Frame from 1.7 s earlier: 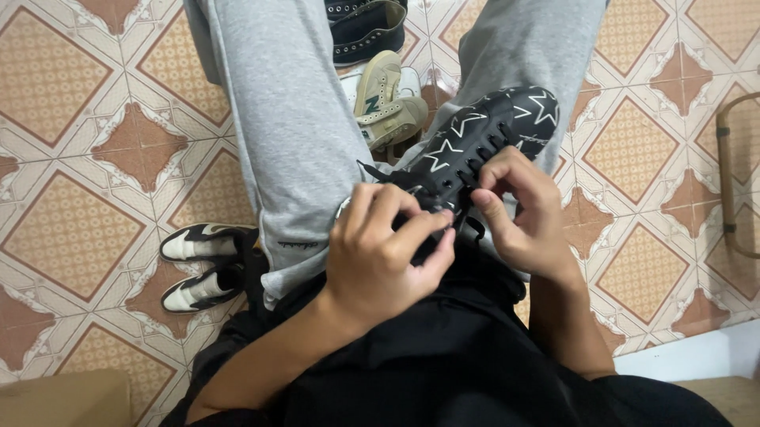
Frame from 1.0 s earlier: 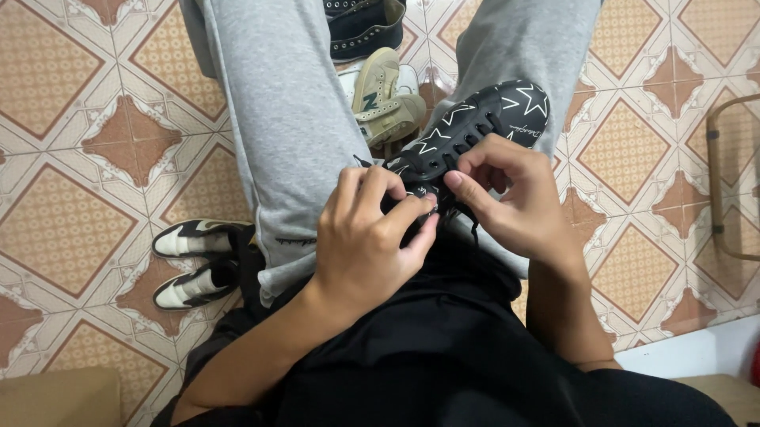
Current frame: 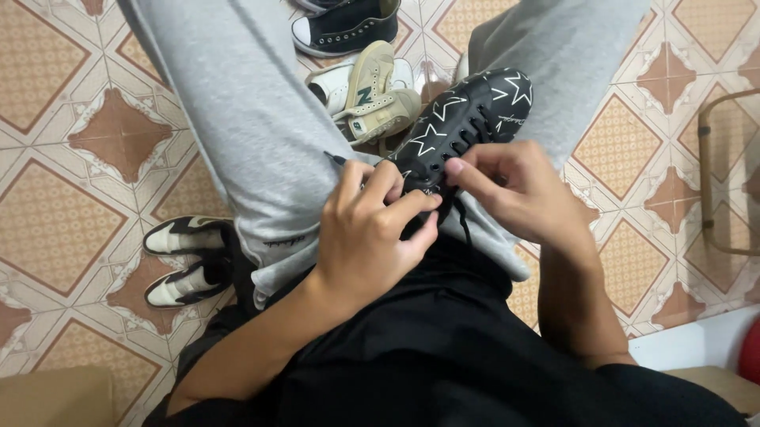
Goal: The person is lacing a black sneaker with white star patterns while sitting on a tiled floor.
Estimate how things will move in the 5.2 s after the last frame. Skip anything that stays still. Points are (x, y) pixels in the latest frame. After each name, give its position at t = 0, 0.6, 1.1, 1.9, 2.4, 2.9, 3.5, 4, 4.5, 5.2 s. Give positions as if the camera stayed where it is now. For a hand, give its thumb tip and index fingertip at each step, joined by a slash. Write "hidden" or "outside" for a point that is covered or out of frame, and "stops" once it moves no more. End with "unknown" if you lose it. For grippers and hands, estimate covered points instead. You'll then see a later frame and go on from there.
black sneaker with white stars: (449, 136) (445, 139) (442, 140) (459, 148) (457, 143) (456, 145) (457, 146) (457, 144) (463, 151) (457, 143)
black shoelace: (457, 160) (468, 164) (464, 155) (484, 168) (475, 159) (524, 163) (481, 172) (487, 167) (565, 172) (500, 155)
left hand: (432, 211)/(434, 205) (427, 212)/(424, 212) (435, 212)/(440, 203) (443, 222)/(448, 215) (441, 222)/(444, 212) (444, 226)/(443, 208) (442, 221)/(445, 209) (443, 220)/(445, 209) (446, 228)/(451, 217) (450, 216)/(455, 196)
right hand: (446, 164)/(461, 198) (485, 170)/(476, 199) (454, 147)/(479, 190) (482, 135)/(495, 213) (467, 147)/(502, 200) (626, 147)/(601, 210) (464, 166)/(481, 205) (509, 141)/(508, 176) (709, 179)/(721, 175) (501, 181)/(509, 183)

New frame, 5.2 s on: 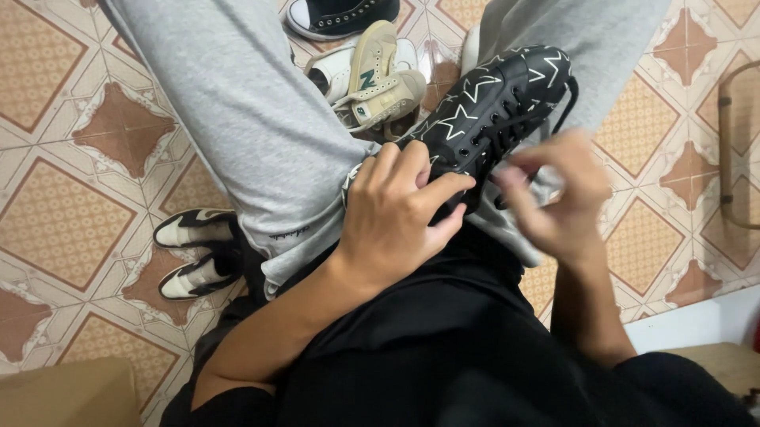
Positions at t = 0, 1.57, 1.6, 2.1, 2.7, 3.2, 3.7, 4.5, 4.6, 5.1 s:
black shoelace: (513, 136) (495, 149) (496, 148) (537, 139) (508, 150) (501, 133) (498, 142) (495, 138) (490, 141) (488, 123)
left hand: (461, 202)/(466, 181) (462, 202)/(475, 179) (462, 203)/(475, 179) (459, 201)/(472, 176) (459, 199)/(475, 174) (458, 193)/(475, 169) (461, 195)/(474, 165) (458, 197)/(475, 170) (458, 194)/(473, 166) (456, 190)/(469, 159)
right hand: (514, 164)/(523, 166) (487, 137)/(483, 134) (487, 135)/(484, 134) (701, 52)/(674, 69) (708, 176)/(660, 161) (495, 155)/(501, 152) (490, 177)/(494, 162) (479, 169)/(490, 164) (480, 165)/(487, 163) (483, 147)/(490, 159)

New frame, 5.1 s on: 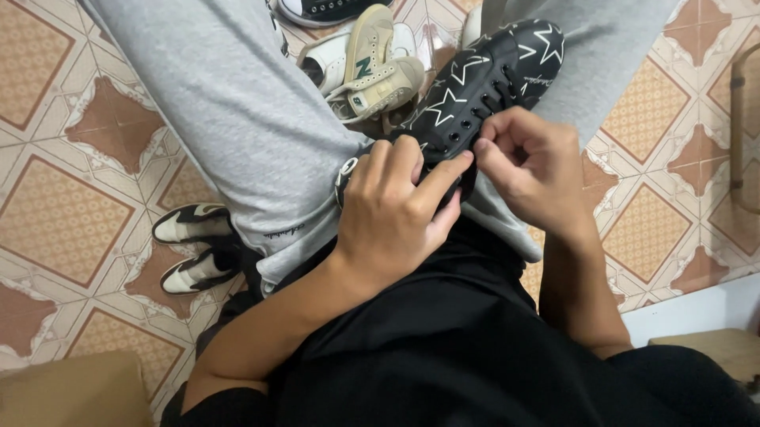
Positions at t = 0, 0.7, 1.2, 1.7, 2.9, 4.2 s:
black sneaker with white stars: (462, 110) (459, 107) (458, 106) (457, 104) (457, 103) (444, 94)
black shoelace: (486, 116) (480, 121) (477, 119) (475, 111) (477, 115) (462, 100)
left hand: (452, 188)/(465, 156) (452, 180)/(461, 145) (450, 179)/(458, 144) (448, 178)/(456, 143) (450, 176)/(459, 142) (446, 159)/(442, 126)
right hand: (480, 141)/(488, 154) (476, 148)/(484, 140) (477, 145)/(483, 151) (473, 125)/(481, 137) (472, 141)/(480, 146) (460, 124)/(464, 116)

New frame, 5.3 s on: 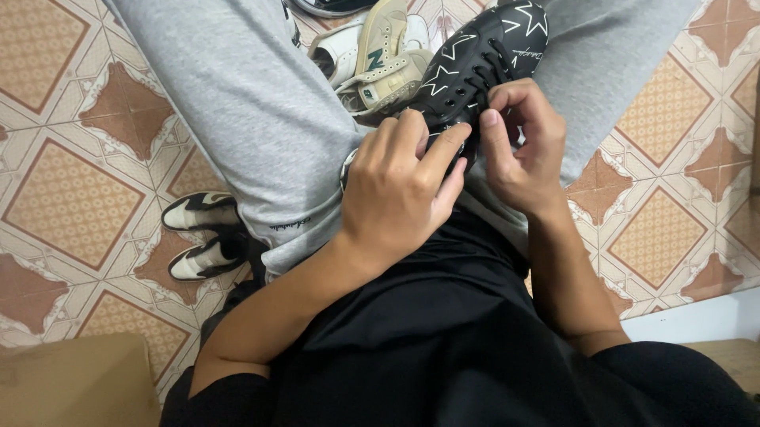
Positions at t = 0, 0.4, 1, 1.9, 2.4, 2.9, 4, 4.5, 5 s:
left hand: (460, 159)/(463, 128) (459, 160)/(464, 130) (462, 162)/(461, 133) (453, 166)/(462, 141) (461, 161)/(464, 132) (463, 164)/(467, 135) (456, 168)/(460, 144) (462, 163)/(467, 140) (461, 162)/(468, 135)
right hand: (489, 108)/(494, 116) (484, 92)/(487, 99) (481, 126)/(486, 120) (481, 98)/(492, 112) (478, 124)/(484, 122) (481, 128)/(486, 136) (481, 106)/(484, 112) (478, 136)/(484, 128) (483, 120)/(487, 126)

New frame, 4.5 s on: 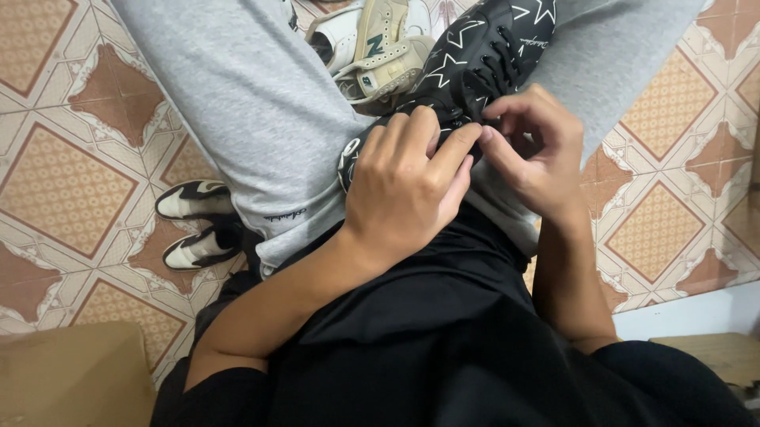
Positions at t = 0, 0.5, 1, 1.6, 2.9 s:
black shoelace: (487, 90) (481, 90) (489, 74) (514, 87) (462, 125)
left hand: (463, 154)/(469, 129) (462, 153)/(470, 125) (455, 155)/(464, 132) (469, 150)/(475, 123) (450, 145)/(467, 126)
right hand: (481, 126)/(487, 118) (486, 109)/(490, 115) (490, 100)/(499, 111) (513, 120)/(522, 125) (487, 138)/(481, 115)

